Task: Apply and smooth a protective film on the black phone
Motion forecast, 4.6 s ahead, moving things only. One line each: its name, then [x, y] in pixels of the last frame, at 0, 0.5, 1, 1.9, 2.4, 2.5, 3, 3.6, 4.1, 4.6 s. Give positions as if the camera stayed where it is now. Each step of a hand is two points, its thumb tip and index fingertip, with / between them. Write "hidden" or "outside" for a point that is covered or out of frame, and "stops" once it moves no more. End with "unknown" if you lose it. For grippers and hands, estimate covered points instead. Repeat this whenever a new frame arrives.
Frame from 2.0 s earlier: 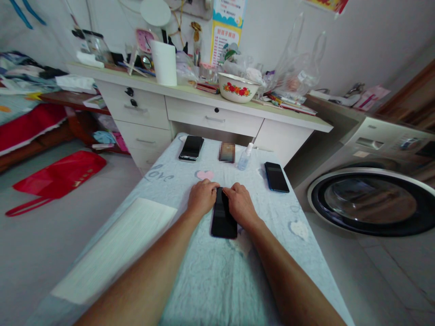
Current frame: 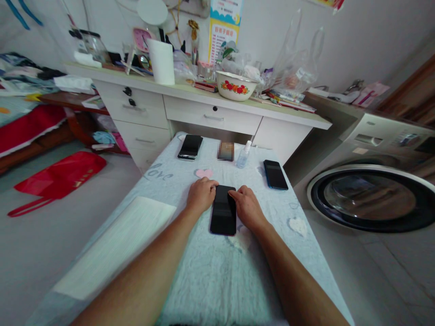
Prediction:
right hand: [236, 197]/[228, 196] [236, 194]/[231, 194] [233, 195]/[226, 194] [230, 193]/[225, 191] [225, 198]/[220, 200] [224, 199]/[219, 201] [229, 193]/[225, 193] [224, 199]/[218, 201] [221, 204]/[213, 204] [224, 198]/[217, 197]

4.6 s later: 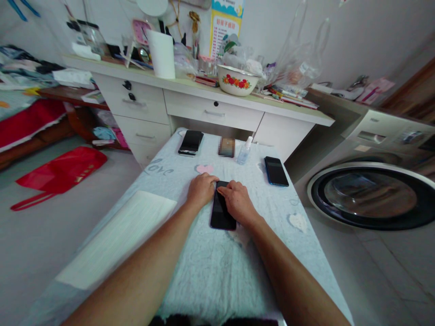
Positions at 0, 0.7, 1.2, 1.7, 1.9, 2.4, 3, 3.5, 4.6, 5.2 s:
right hand: [224, 193]/[218, 193] [232, 188]/[228, 188] [228, 194]/[225, 198] [225, 201]/[220, 205] [224, 202]/[217, 204] [222, 203]/[215, 205] [224, 198]/[220, 201] [221, 203]/[213, 205] [222, 197]/[219, 200] [221, 202]/[216, 203]

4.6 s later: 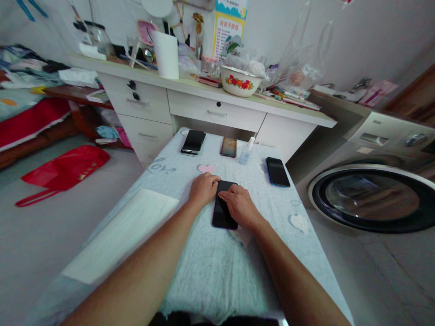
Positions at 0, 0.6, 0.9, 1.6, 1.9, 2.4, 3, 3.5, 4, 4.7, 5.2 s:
right hand: [224, 197]/[221, 200] [223, 201]/[217, 202] [223, 199]/[218, 200] [225, 196]/[221, 199] [224, 196]/[221, 199] [224, 196]/[221, 198] [224, 196]/[220, 197] [225, 196]/[220, 197] [225, 197]/[222, 199] [227, 195]/[222, 195] [230, 192]/[224, 191]

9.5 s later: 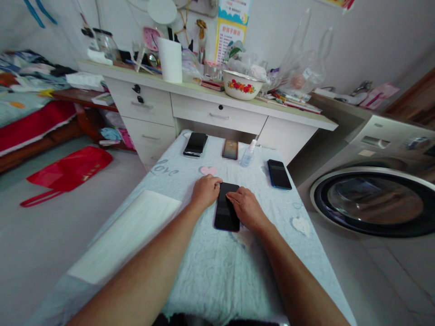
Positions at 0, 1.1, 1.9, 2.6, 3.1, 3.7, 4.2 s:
right hand: [231, 199]/[226, 199] [232, 196]/[227, 196] [229, 199]/[223, 198] [235, 190]/[231, 189] [239, 188]/[234, 186] [238, 192]/[233, 193] [239, 197]/[232, 196]

